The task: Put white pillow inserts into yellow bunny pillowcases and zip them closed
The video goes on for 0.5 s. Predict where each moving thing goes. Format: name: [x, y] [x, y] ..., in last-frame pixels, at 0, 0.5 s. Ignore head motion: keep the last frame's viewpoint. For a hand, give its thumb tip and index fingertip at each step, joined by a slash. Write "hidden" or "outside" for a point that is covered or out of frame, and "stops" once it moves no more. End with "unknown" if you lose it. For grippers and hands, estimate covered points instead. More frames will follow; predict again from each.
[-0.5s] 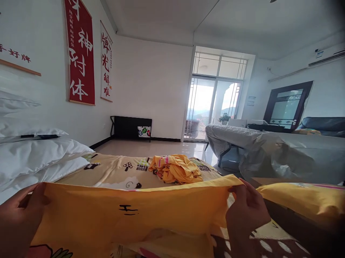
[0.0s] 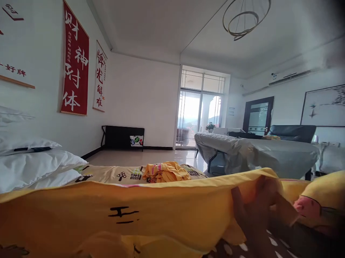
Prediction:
yellow bunny pillowcase: [135, 222] [176, 238]
right hand: [231, 183]/[254, 171] [262, 162]/[287, 145]

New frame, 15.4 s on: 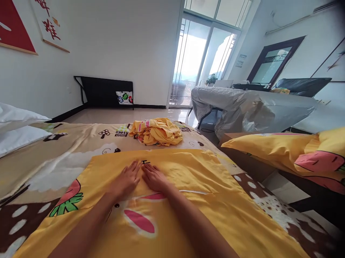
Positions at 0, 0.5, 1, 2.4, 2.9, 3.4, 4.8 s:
yellow bunny pillowcase: [151, 208] [152, 197] [149, 198] [149, 196] [147, 196] [144, 194] [159, 190]
left hand: [137, 177]/[139, 166] [101, 163]/[101, 156] [101, 160]/[100, 154] [117, 166]/[117, 159] [149, 194]/[154, 180] [148, 195]/[153, 181] [158, 186]/[162, 175]
right hand: [144, 175]/[142, 167] [192, 155]/[194, 148] [193, 149]/[196, 145] [201, 157]/[203, 151] [174, 175]/[172, 166] [173, 189]/[169, 180] [147, 223]/[153, 216]

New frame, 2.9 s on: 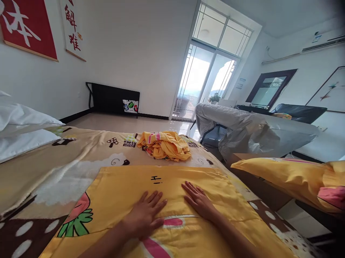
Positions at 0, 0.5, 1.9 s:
yellow bunny pillowcase: [159, 219] [157, 216] [171, 212]
left hand: [165, 218]/[167, 199] [164, 219]/[166, 201] [171, 208]/[174, 195]
right hand: [186, 195]/[183, 184] [188, 212]/[182, 201] [159, 253]/[166, 245]

